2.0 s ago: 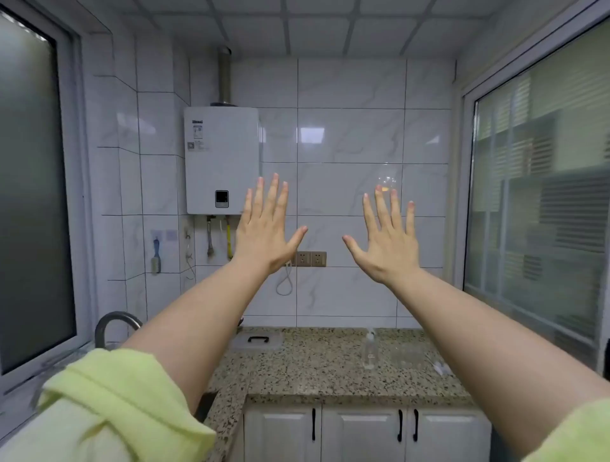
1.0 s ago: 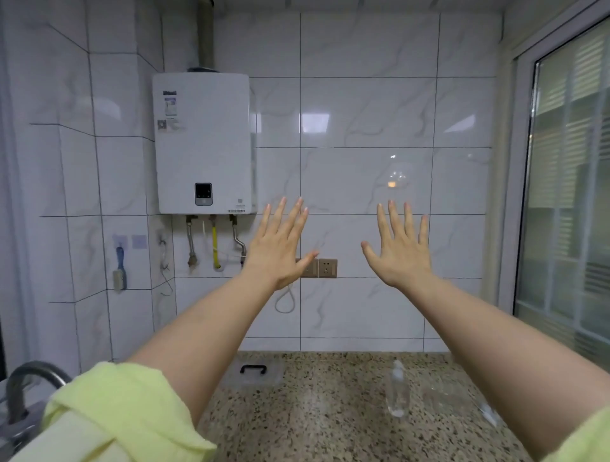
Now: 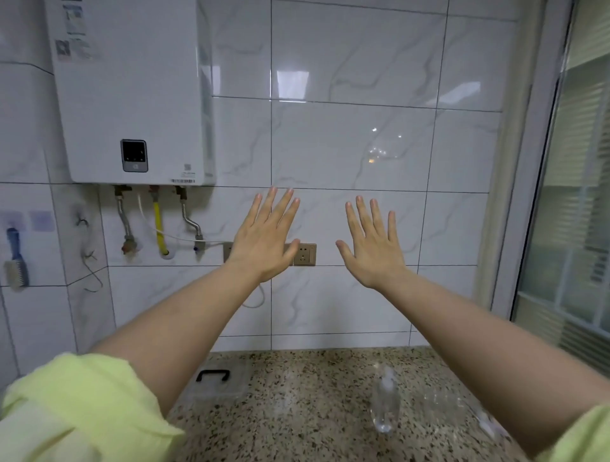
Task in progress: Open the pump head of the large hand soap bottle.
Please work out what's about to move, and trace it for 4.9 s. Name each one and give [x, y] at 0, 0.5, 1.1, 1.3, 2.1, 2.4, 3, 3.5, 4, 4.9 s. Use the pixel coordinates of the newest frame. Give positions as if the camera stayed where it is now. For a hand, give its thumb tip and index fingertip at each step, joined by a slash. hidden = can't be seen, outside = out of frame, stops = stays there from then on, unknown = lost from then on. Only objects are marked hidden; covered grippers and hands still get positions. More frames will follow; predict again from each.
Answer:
large clear soap pump bottle: [385, 400] [385, 400] [385, 400] [385, 400] [385, 400] [385, 400] [385, 400] [386, 398] [385, 401] [393, 412]
left hand: [298, 236]/[294, 196] [327, 253]/[323, 222] [330, 272]/[327, 248] [333, 280]/[331, 257] [356, 321]/[351, 306] [377, 352]/[374, 330] [393, 392]/[388, 367] [392, 402]/[381, 379] [393, 403]/[384, 382] [400, 411]/[396, 391]
right hand: [341, 239]/[352, 202] [359, 252]/[369, 223] [353, 268]/[365, 244] [352, 275]/[365, 253] [398, 328]/[391, 301] [407, 347]/[388, 326] [407, 372]/[391, 368] [393, 366]/[383, 367] [384, 377]/[381, 373] [395, 380]/[384, 374]

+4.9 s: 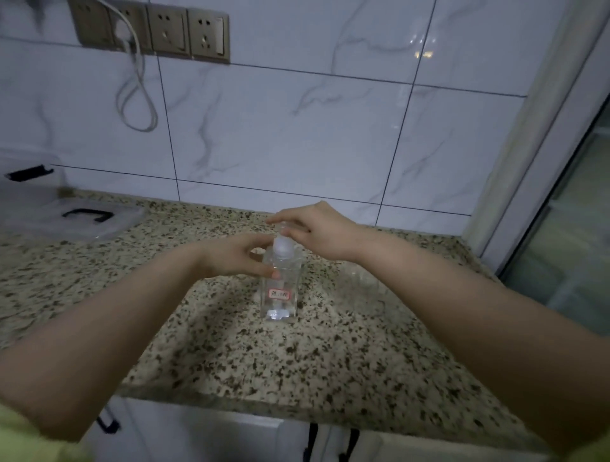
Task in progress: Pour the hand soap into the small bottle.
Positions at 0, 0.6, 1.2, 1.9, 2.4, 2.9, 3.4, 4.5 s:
small clear plastic bottle: [345, 284] [345, 284] [344, 295] [332, 310] [326, 309] [326, 307] [330, 270] [319, 260]
left hand: [280, 275]/[292, 251] [283, 280]/[296, 255] [293, 282]/[296, 253] [306, 279]/[297, 248] [301, 245]/[287, 230] [301, 221]/[302, 232] [272, 193]/[296, 211] [318, 198]/[308, 220]
right hand: [284, 226]/[272, 218] [367, 263]/[353, 237] [342, 267]/[340, 259] [321, 300]/[327, 279] [316, 296]/[319, 281] [323, 298]/[324, 280] [318, 271]/[323, 254] [309, 265]/[312, 246]

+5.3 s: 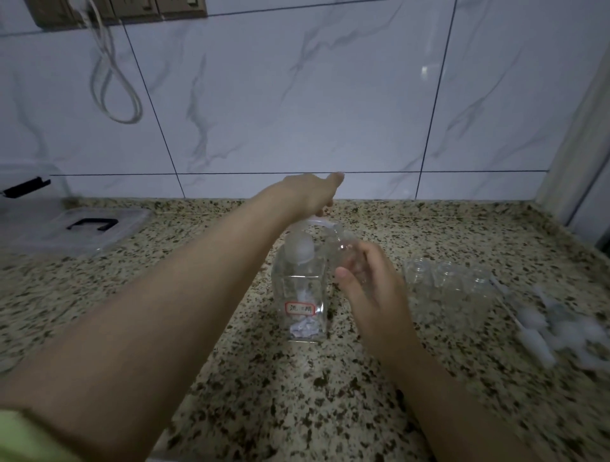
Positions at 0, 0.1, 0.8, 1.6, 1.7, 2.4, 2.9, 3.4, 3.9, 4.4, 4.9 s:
small clear plastic bottle: [348, 262] [346, 264] [347, 264] [356, 258] [360, 257] [353, 261] stops
right hand: [337, 268]/[335, 247] [334, 271]/[333, 250] [333, 273]/[333, 262] [336, 272]/[348, 233] [340, 272]/[354, 239] [336, 278]/[351, 250] stops

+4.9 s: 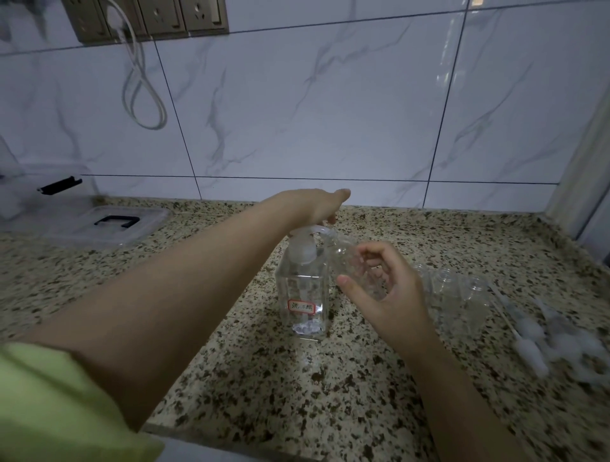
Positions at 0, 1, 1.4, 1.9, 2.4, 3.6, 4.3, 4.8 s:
left hand: [346, 185]/[336, 223] [353, 168]/[335, 200] [333, 169]/[328, 206] [335, 174]/[333, 206] [340, 179]/[335, 212] [340, 177]/[338, 217] stops

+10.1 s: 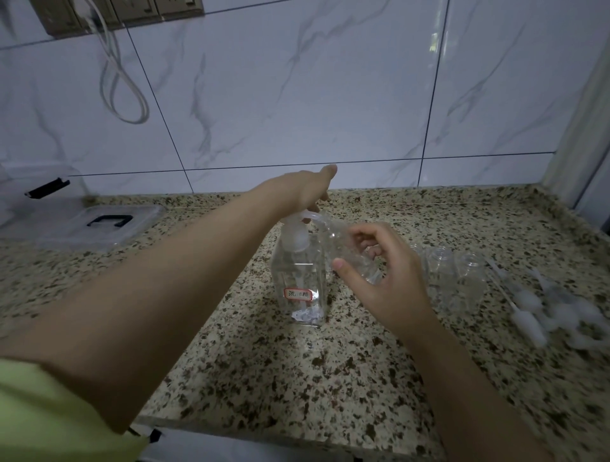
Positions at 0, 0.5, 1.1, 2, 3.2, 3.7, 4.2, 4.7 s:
left hand: [331, 163]/[326, 202] [332, 162]/[327, 202] [330, 163]/[325, 202] [332, 162]/[326, 201] [332, 158]/[325, 199] [332, 162]/[325, 203] [333, 166]/[332, 216] [334, 168]/[328, 216]

